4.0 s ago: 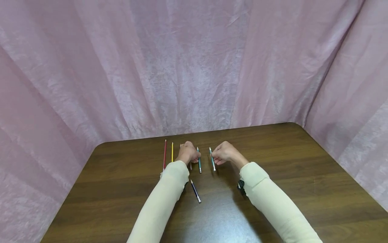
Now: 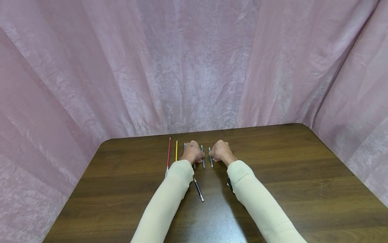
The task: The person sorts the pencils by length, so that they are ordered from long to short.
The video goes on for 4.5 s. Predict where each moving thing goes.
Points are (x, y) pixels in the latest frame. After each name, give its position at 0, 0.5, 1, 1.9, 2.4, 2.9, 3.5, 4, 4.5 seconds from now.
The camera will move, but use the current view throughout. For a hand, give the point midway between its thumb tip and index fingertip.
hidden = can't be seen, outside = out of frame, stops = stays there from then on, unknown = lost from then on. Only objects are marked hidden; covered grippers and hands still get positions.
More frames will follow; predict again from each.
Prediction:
dark navy pencil: (199, 190) (199, 190) (199, 190) (199, 190) (199, 190) (199, 190) (200, 189) (209, 180) (221, 173)
left hand: (201, 155) (200, 154) (197, 153) (183, 155) (171, 166) (170, 170) stops
right hand: (209, 154) (209, 154) (212, 153) (202, 168) (196, 182) (196, 188) (197, 189) (206, 180) (219, 173)

